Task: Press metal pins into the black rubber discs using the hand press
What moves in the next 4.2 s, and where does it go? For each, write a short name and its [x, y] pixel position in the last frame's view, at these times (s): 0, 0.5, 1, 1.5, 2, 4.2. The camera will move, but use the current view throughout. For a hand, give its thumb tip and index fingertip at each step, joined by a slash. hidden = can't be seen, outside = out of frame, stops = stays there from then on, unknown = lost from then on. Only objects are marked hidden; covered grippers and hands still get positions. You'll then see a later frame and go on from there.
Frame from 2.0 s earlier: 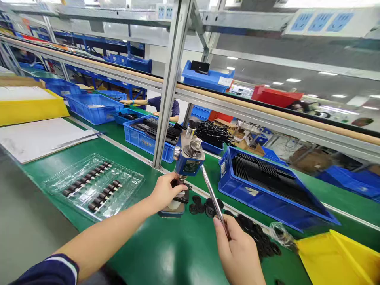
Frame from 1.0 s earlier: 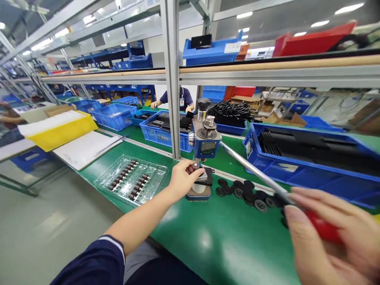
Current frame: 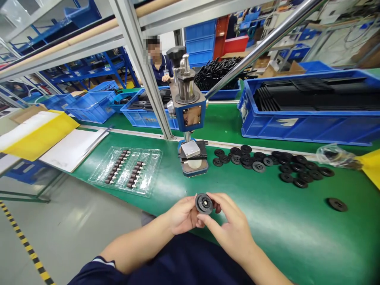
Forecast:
steel press lever with red knob: [267, 43] [267, 43] [267, 43] [267, 43] [267, 43] [239, 136]
black disc and pin assembly: [204, 203] [190, 173] [201, 204] [201, 210] [201, 213] [190, 139]
left hand: [200, 195]/[211, 205] [190, 171]/[189, 166] [197, 204]/[204, 198] [202, 211]/[207, 210] [203, 212]/[208, 208] [199, 143]/[193, 147]
right hand: [205, 213]/[206, 196] [229, 188]/[236, 164] [202, 216]/[200, 195] [202, 221]/[203, 203] [202, 224]/[203, 205] [256, 167]/[262, 165]

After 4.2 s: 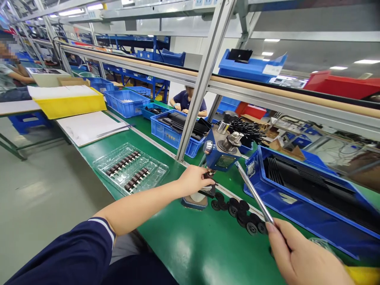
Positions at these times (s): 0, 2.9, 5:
steel press lever with red knob: [255, 196] [339, 160] [339, 160]
black disc and pin assembly: [208, 174] [195, 265] hidden
left hand: [215, 183]/[207, 183] [194, 251]/[191, 259] unknown
right hand: [265, 231]/[267, 231] outside/[199, 257] outside

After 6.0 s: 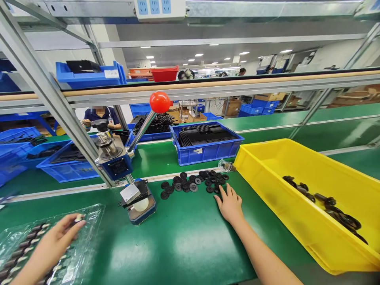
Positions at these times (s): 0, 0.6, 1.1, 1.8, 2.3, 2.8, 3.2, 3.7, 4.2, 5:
black rubber disc: hidden [193, 186] [185, 207] [153, 228] [142, 233] [143, 230] [143, 233] stops
black rubber disc: hidden hidden hidden hidden hidden hidden [185, 205] [170, 217] stops
right hand: [217, 195]/[220, 186] [190, 192]/[191, 186] [180, 212]/[184, 204] [153, 232]/[151, 222] [148, 251]/[141, 231] [188, 201]/[192, 190] [184, 207]/[183, 202] [163, 220]/[166, 211] [167, 219]/[170, 210] [167, 224]/[170, 213]

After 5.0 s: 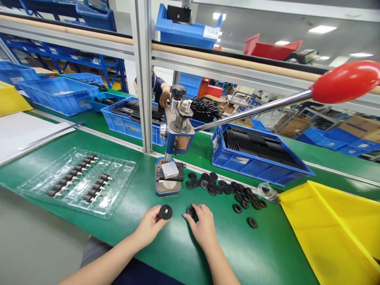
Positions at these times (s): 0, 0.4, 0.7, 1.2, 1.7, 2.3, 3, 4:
black rubber disc: [191, 211] [191, 211] [191, 211] [186, 208] [171, 214] [166, 220] stops
left hand: [168, 218]/[167, 221] [168, 217]/[167, 220] [168, 217]/[168, 218] [169, 217]/[169, 217] [168, 220]/[171, 215] [168, 221]/[172, 214] [167, 222]/[172, 217] [170, 224]/[174, 222]
right hand: [187, 214]/[192, 206] [187, 215]/[191, 206] [187, 215]/[192, 207] [182, 213]/[187, 204] [167, 221]/[171, 208] [163, 224]/[167, 213] [164, 225]/[167, 214] [166, 226]/[168, 216]

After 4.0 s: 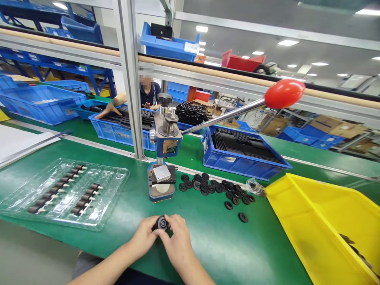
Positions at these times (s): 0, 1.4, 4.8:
metal pin with dark sleeve: [156, 226] [153, 223] [161, 163]
black rubber disc: [161, 223] [160, 221] [163, 161]
black rubber disc: [163, 224] [161, 221] [163, 160]
left hand: [164, 228]/[169, 225] [162, 223]/[165, 216] [168, 166]/[166, 166]
right hand: [160, 230]/[162, 220] [175, 221]/[175, 217] unknown

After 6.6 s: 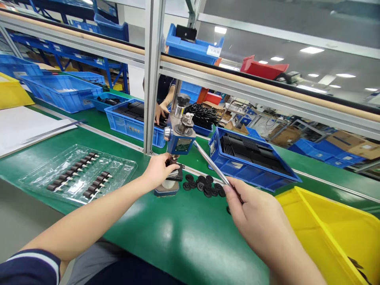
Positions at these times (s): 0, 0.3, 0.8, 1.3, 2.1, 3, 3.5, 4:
steel press lever with red knob: [217, 171] [214, 172] [213, 171] [209, 173] [207, 173] [206, 174] [207, 176] [205, 170]
right hand: [226, 188]/[223, 183] [221, 189]/[219, 183] [217, 189]/[218, 183] [213, 189]/[215, 181] [212, 191]/[211, 185] [209, 190]/[207, 188] [208, 190]/[206, 187] [211, 190]/[211, 184]

